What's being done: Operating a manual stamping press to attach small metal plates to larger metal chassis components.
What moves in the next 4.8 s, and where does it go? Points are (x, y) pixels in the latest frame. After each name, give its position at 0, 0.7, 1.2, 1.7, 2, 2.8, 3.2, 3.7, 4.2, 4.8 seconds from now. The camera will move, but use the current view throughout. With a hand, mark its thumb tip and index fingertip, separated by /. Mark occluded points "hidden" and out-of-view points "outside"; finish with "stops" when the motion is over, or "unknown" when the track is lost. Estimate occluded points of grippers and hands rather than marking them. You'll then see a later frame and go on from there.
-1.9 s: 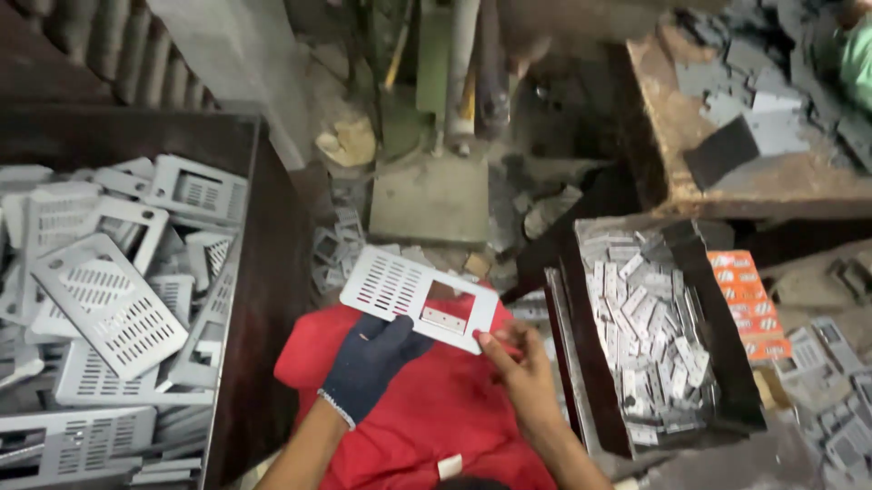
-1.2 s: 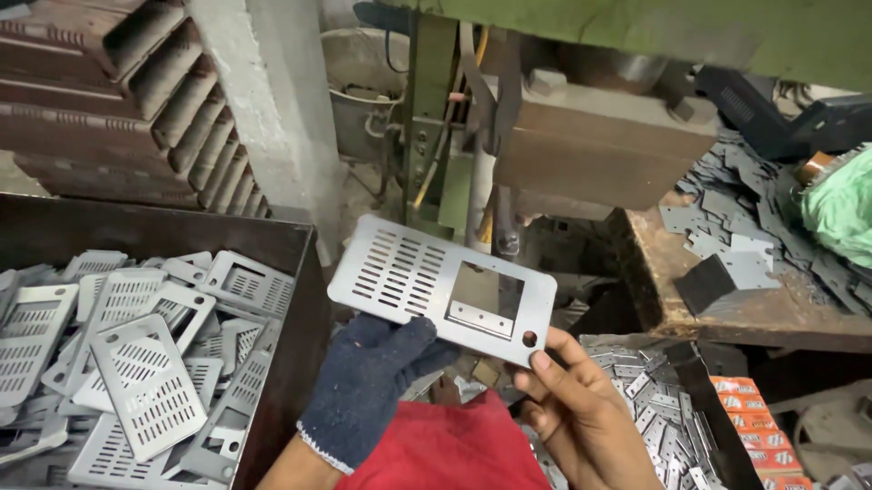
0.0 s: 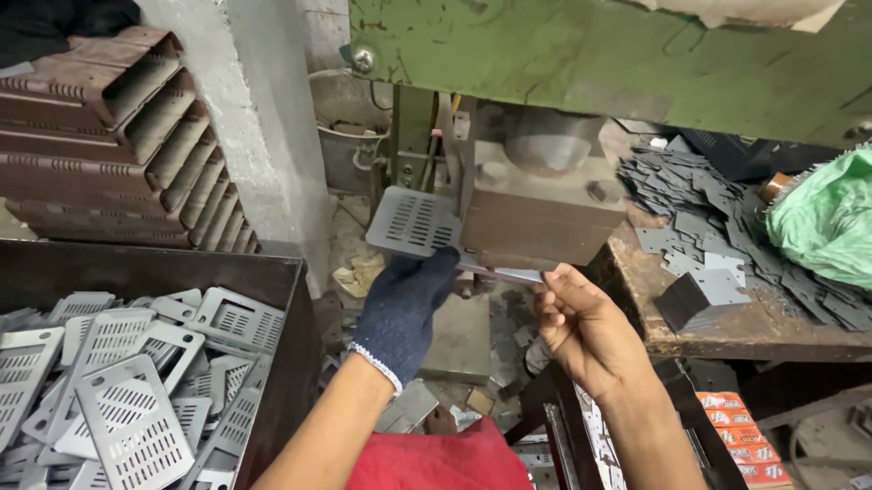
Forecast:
gray slotted metal panel: (450, 240) (467, 244) (460, 243) (437, 236) (414, 227) (432, 356) (439, 404) (450, 386) (462, 393) (464, 391)
small metal hinge: (500, 257) (513, 259) hidden hidden hidden hidden (410, 426) (421, 405) (429, 407) (429, 403)
small gray metal plate: (719, 287) (719, 287) (719, 287) (719, 287) (719, 287) (727, 287) (624, 284) (444, 421) (452, 422) (452, 419)
left hand: (446, 259)/(452, 260) (418, 247)/(419, 241) (419, 277)/(430, 246) (395, 273)/(396, 246) (408, 268)/(418, 239) (445, 397)/(450, 401) (405, 456)/(414, 444) (402, 441)/(421, 422) (412, 441)/(425, 426) (413, 436)/(427, 422)
right hand: (555, 274)/(551, 274) (574, 276)/(566, 271) (574, 283)/(567, 276) (537, 277)/(536, 275) (627, 289)/(627, 291) (708, 303)/(766, 286) (626, 316)/(677, 281) (453, 467)/(493, 396) (499, 402)/(493, 384) (499, 403)/(494, 384)

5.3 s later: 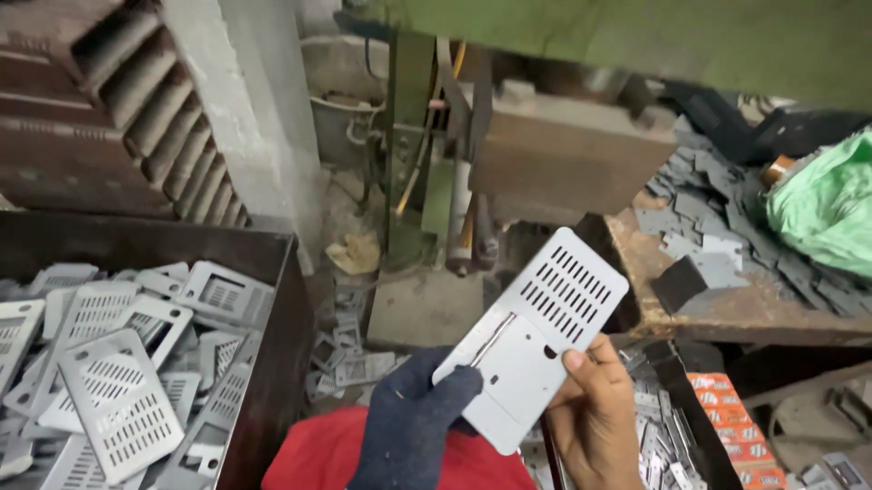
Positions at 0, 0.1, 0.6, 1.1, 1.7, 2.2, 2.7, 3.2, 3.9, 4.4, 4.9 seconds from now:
gray slotted metal panel: (533, 336) (542, 317) (499, 268) (498, 274) (503, 272) (505, 256) (506, 266) hidden hidden hidden hidden
small metal hinge: (492, 340) (500, 314) (472, 253) (470, 260) (477, 255) (481, 240) hidden hidden hidden hidden hidden
small gray metal plate: (519, 365) (532, 339) (511, 268) (512, 278) (521, 271) (521, 255) (525, 264) hidden hidden hidden hidden
gray slotted metal panel: (121, 404) (121, 404) (121, 404) (121, 404) (121, 404) (121, 404) (121, 404) (121, 404) (54, 393) (332, 458) (514, 383)
left hand: (467, 375)/(477, 358) (480, 350)/(489, 332) (462, 279)/(466, 271) (464, 281)/(470, 275) (478, 277)/(483, 264) (477, 280)/(458, 245) (481, 276)/(461, 239) (293, 299)/(270, 283) (158, 359)/(115, 357) (288, 379)/(357, 380) (343, 342)/(376, 333)
right hand: (570, 349)/(563, 326) (582, 322)/(576, 304) (547, 248)/(546, 240) (549, 250)/(553, 246) (552, 242)/(554, 231) (552, 230)/(554, 228) (559, 220)/(559, 217) (465, 363)/(464, 351) (419, 396)/(425, 380) (449, 375)/(436, 361) (546, 395)/(531, 384)

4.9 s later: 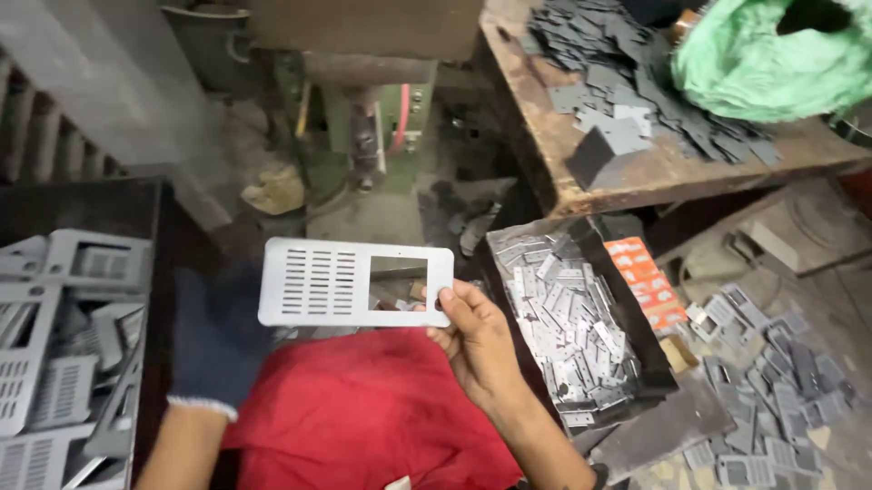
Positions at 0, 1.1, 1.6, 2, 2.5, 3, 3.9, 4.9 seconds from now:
gray slotted metal panel: (357, 284) (369, 367) (369, 372) (371, 371) (363, 360) (308, 283) (231, 208) (252, 92)
small metal hinge: hidden hidden (404, 385) (406, 383) (397, 377) (369, 297) (354, 232) (388, 162)
left hand: (221, 285)/(262, 269) (361, 388)/(369, 377) (362, 396)/(373, 385) (367, 398)/(376, 387) (355, 384)/(366, 380) (308, 318)/(318, 296) (272, 261)/(286, 237) (308, 188)/(312, 146)
right hand: (448, 294)/(434, 287) (486, 310)/(483, 302) (416, 387)/(411, 378) (420, 383)/(417, 377) (416, 380)/(415, 365) (419, 319)/(410, 308) (432, 255)/(418, 244) (447, 139)/(448, 144)

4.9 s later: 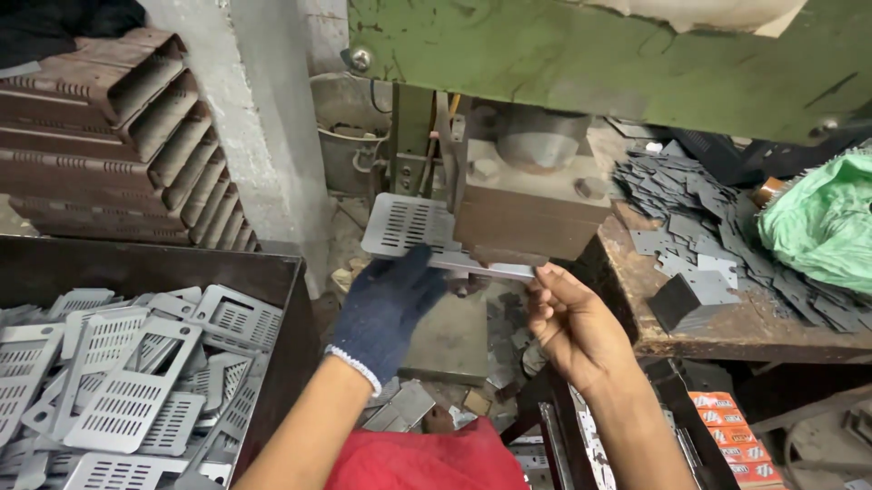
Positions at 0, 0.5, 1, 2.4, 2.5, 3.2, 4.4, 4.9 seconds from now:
gray slotted metal panel: (443, 240) (458, 245) (458, 249) (404, 411) (406, 407) (426, 374) (444, 378) (443, 379)
small metal hinge: (495, 281) (511, 258) hidden hidden hidden (411, 390) stops
small gray metal plate: (708, 287) (708, 287) (708, 287) (708, 278) (706, 274) (466, 375) (434, 408) (429, 409)
left hand: (425, 291)/(434, 258) (412, 256)/(411, 248) (413, 260)/(411, 255) (475, 382)/(471, 365) (483, 391)/(481, 373) (387, 419)/(401, 380) (393, 415)/(406, 383) (387, 417)/(398, 384)
right hand: (547, 269)/(546, 273) (563, 269)/(560, 269) (567, 275)/(559, 272) (689, 290)/(746, 274) (689, 291)/(739, 278) (475, 416)/(515, 348) (478, 391)/(477, 380) (472, 393)/(474, 376)

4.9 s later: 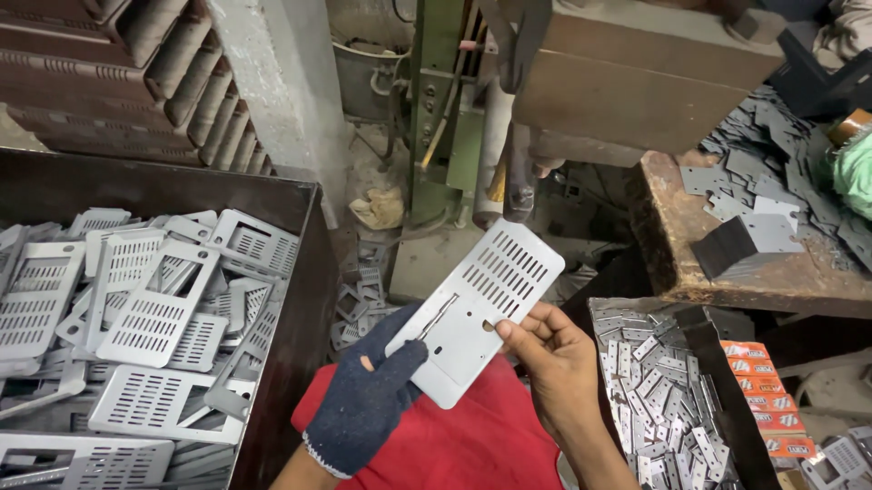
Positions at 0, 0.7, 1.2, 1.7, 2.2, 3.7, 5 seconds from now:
gray slotted metal panel: (476, 312) (478, 311) (555, 279) (530, 217) (523, 218) (544, 208) hidden
small metal hinge: (436, 318) (439, 318) (510, 273) (503, 198) (497, 203) hidden hidden
small gray metal plate: (463, 342) (466, 341) (543, 301) (546, 216) (542, 219) (560, 204) hidden
gray slotted metal panel: (157, 304) (157, 304) (157, 304) (157, 304) (157, 304) (157, 304) (372, 312)
left hand: (418, 347)/(428, 315) (423, 347)/(434, 317) (487, 307)/(506, 273) (498, 217)/(511, 202) (491, 238)/(482, 189) (468, 236)/(470, 211) (328, 318)/(340, 251)
right hand: (507, 326)/(508, 309) (509, 325)/(511, 309) (596, 282)/(600, 269) (594, 193)/(596, 194) (592, 195)/(592, 193) (619, 179)/(616, 169) (474, 364)/(497, 294)

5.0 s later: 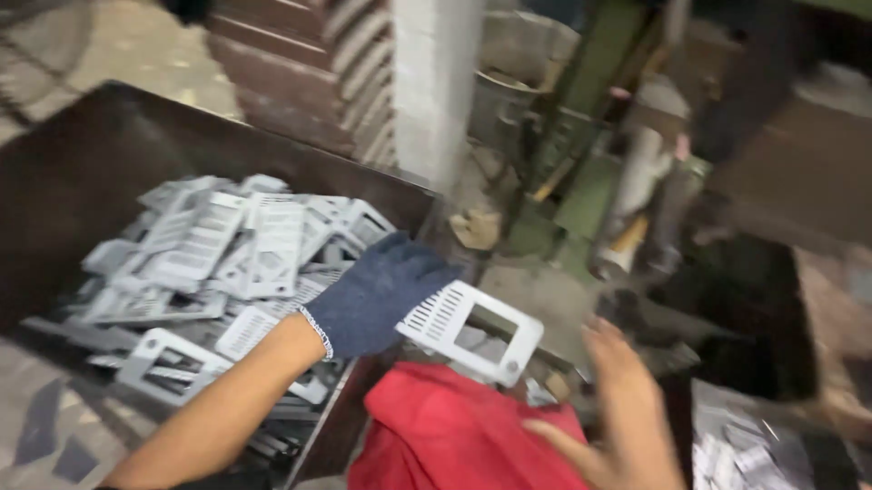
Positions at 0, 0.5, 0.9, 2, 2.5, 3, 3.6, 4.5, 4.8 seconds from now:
gray slotted metal panel: (470, 331) (569, 339) (556, 418) (592, 370) (605, 341) (626, 304) (658, 306) (646, 307) (653, 306)
small metal hinge: hidden hidden hidden (586, 411) (588, 380) (606, 329) (632, 337) (627, 352) (637, 351)
left hand: (422, 323)/(451, 266) (521, 338)/(531, 317) (519, 413)/(526, 398) (534, 377)/(548, 379) (538, 336)/(556, 344) (536, 294)/(559, 287) (555, 306)/(579, 303) (543, 348)/(566, 328) (549, 333)/(569, 320)
right hand: (542, 415)/(584, 351) (550, 410)/(607, 342) (716, 460)/(730, 462) (599, 435)/(597, 416) (598, 406)/(595, 383) (667, 398)/(648, 368) (695, 403)/(676, 368) (705, 408)/(684, 375) (716, 408)/(695, 373)

